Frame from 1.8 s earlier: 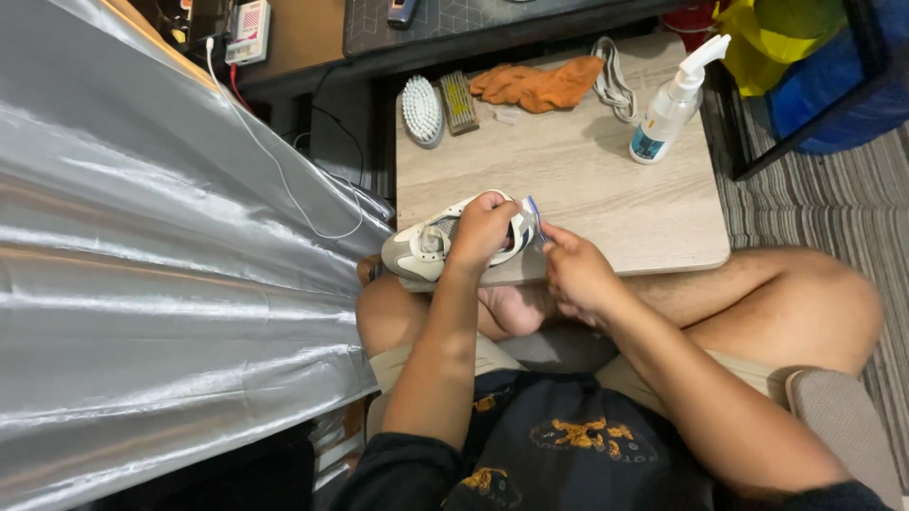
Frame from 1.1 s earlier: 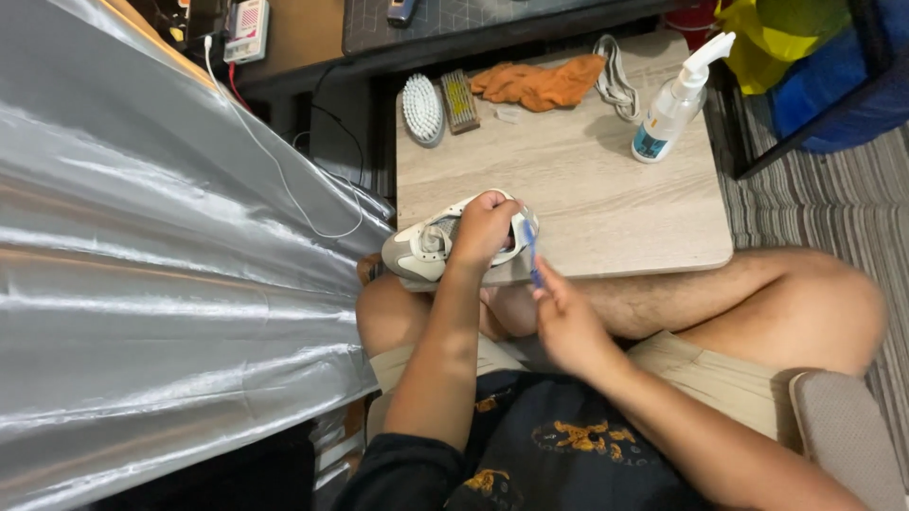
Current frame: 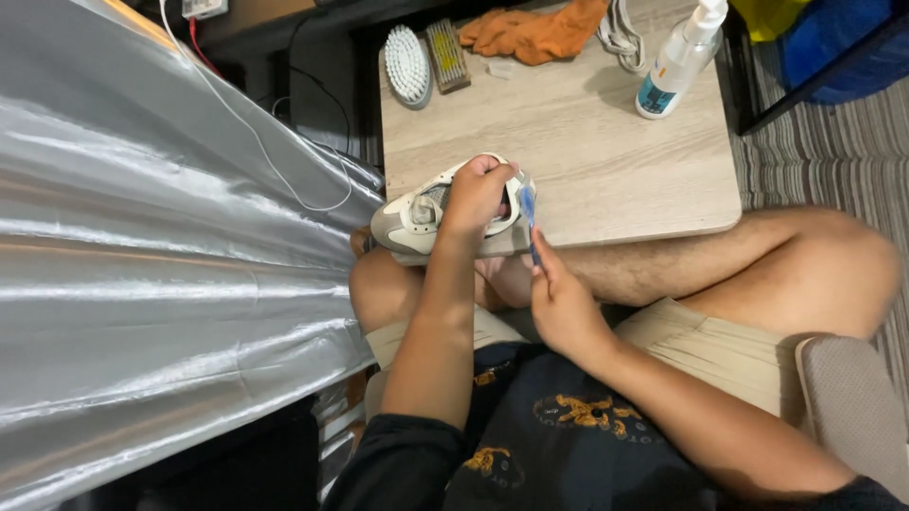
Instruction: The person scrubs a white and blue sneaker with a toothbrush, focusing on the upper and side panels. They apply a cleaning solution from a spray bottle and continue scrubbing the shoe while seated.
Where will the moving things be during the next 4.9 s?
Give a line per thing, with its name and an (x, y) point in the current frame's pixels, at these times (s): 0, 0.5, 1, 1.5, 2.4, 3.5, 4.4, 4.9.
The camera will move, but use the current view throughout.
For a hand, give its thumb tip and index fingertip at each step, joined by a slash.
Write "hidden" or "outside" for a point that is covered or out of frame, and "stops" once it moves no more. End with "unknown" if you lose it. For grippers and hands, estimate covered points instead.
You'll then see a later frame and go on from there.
blue toothbrush: (531, 227) (530, 221) (530, 222) (526, 227) (533, 200) (539, 205) (542, 189) (545, 188)
right hand: (533, 270)/(528, 227) (533, 267)/(529, 222) (534, 267)/(527, 222) (531, 275)/(528, 229) (535, 238)/(533, 193) (543, 238)/(537, 202) (553, 211)/(538, 189) (561, 204)/(542, 185)

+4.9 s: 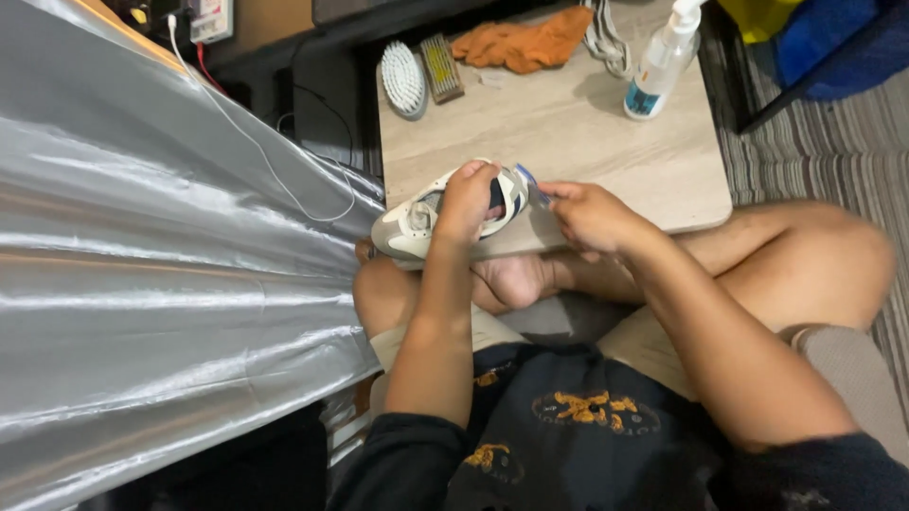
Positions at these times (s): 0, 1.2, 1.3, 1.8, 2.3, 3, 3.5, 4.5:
blue toothbrush: (538, 190) (524, 187) (527, 194) (517, 192) (520, 186) (533, 198) (538, 200) (525, 202)
right hand: (554, 205)/(536, 188) (532, 214)/(524, 185) (536, 223)/(527, 191) (526, 230)/(516, 192) (529, 220)/(519, 186) (540, 229)/(527, 196) (546, 230)/(536, 197) (529, 236)/(527, 195)

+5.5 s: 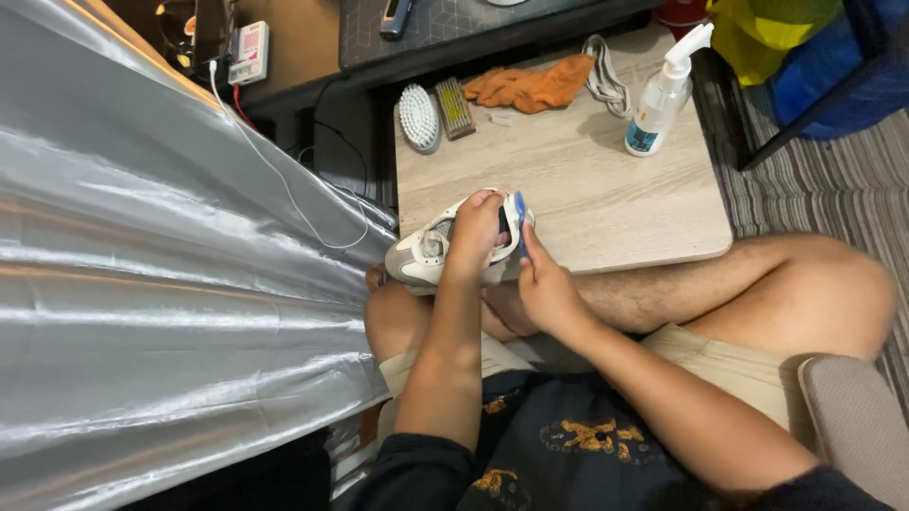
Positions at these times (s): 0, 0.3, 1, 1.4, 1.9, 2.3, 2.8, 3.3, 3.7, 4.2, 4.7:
blue toothbrush: (523, 227) (526, 257) (535, 229) (544, 226) (554, 234) (541, 220) (536, 211) (562, 238) (546, 223) (544, 223) (553, 228)
right hand: (524, 265)/(522, 225) (531, 299)/(527, 255) (539, 261)/(532, 224) (560, 252)/(547, 225) (571, 254)/(558, 233) (556, 241)/(541, 221) (551, 234)/(537, 215) (577, 268)/(566, 239) (567, 254)/(546, 234) (563, 251)/(547, 233) (575, 256)/(557, 240)

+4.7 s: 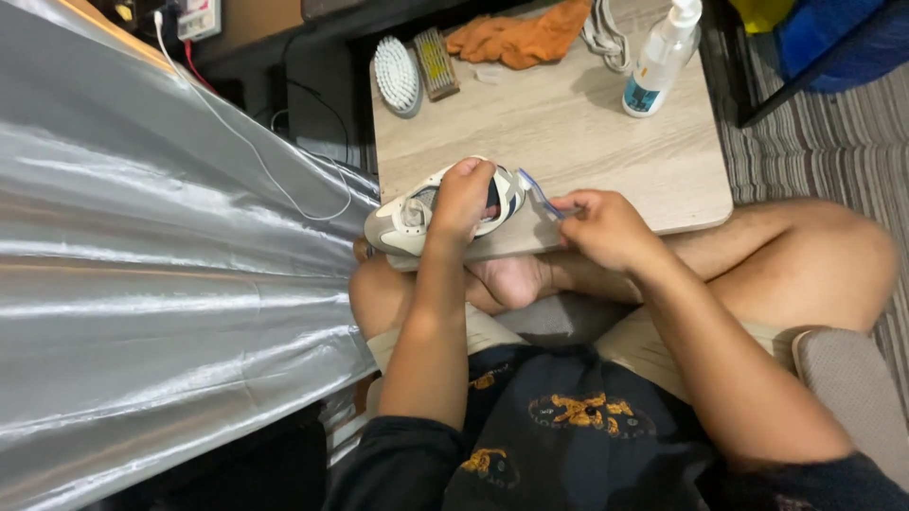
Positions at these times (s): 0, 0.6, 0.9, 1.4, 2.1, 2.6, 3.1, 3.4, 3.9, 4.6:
white and blue sneaker: (435, 210) (435, 208) (435, 207) (435, 230) (437, 252) stops
blue toothbrush: (544, 199) (538, 191) (540, 197) (556, 216) (538, 255) (543, 252) (547, 259) (536, 257) stops
left hand: (497, 166)/(501, 172) (497, 170)/(502, 179) (500, 173)/(505, 181) (514, 226)/(499, 239) (507, 256)/(501, 266) (499, 261)/(492, 255) (502, 243)/(497, 259) (500, 247)/(496, 257) (500, 254)/(497, 256) (506, 257)/(498, 247)
right hand: (567, 229)/(549, 211) (562, 213)/(546, 200) (563, 218)/(552, 204) (581, 246)/(568, 222) (551, 259)/(556, 274) (557, 259)/(559, 272) (564, 266)/(568, 280) (549, 262)/(553, 277) (551, 263)/(554, 279) (547, 268)/(543, 282)

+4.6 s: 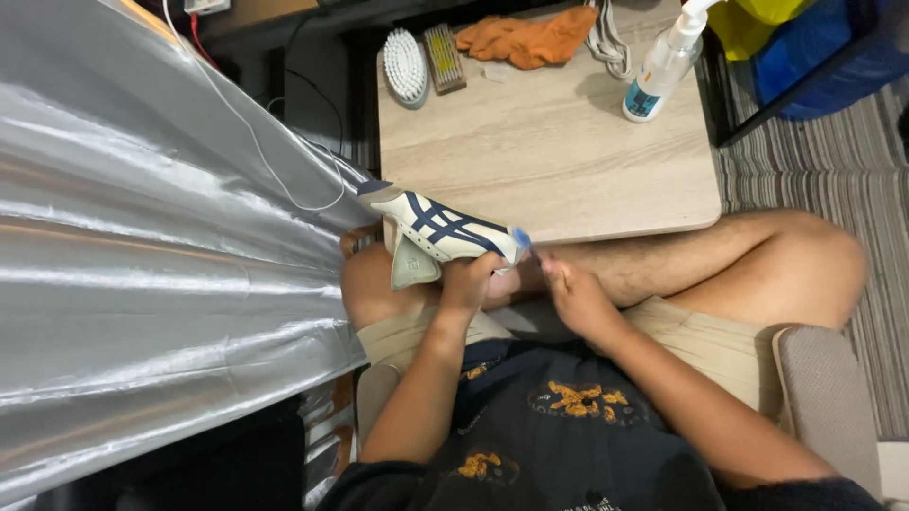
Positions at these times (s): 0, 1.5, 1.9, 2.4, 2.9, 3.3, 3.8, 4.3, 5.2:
white and blue sneaker: (440, 234) (470, 243) (452, 212) (445, 213) stops
blue toothbrush: (531, 250) (582, 186) (585, 205) (550, 214) (549, 199) (543, 220) (533, 215) (531, 200) (510, 200)
left hand: (507, 249)/(498, 239) (515, 223)/(508, 244) (537, 178)/(523, 174) (528, 186)/(519, 173) (519, 184)/(518, 172) (521, 182)/(518, 169) (517, 175)/(515, 169) (502, 159)/(498, 152) (491, 154)/(489, 150)
right hand: (545, 261)/(539, 276) (578, 216)/(550, 194) (587, 248)/(590, 212) (565, 248)/(556, 217) (560, 235)/(550, 206) (547, 252)/(539, 222) (537, 251)/(532, 222) (534, 235)/(531, 208) (520, 247)/(515, 215)

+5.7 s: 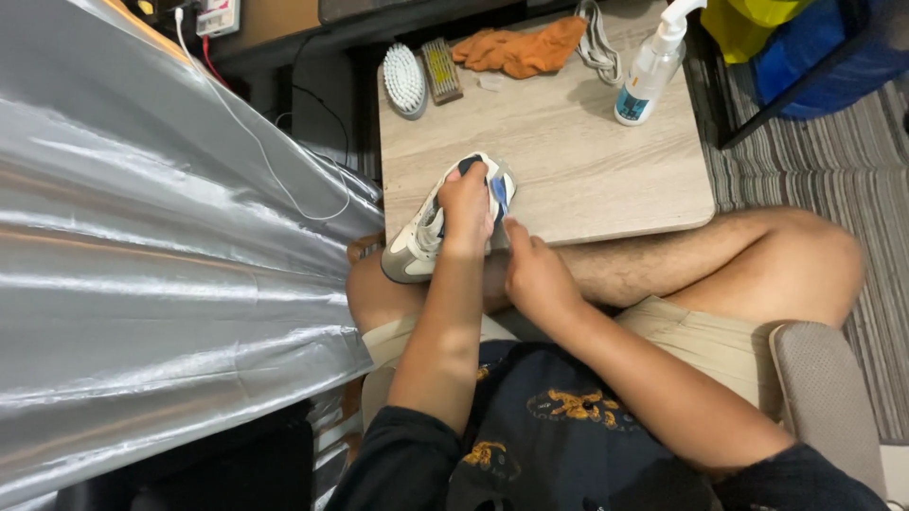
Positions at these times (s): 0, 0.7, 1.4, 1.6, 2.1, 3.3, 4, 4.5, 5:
blue toothbrush: (504, 209) (499, 178) (508, 190) (503, 167) (510, 171) (499, 207) (495, 210) (500, 196) (504, 170)
right hand: (516, 259)/(511, 220) (505, 225)/(507, 188) (517, 237)/(516, 201) (508, 201)/(510, 183) (521, 209)/(519, 184) (515, 260)/(509, 219) (521, 270)/(506, 230) (515, 246)/(509, 209) (511, 211)/(511, 190)

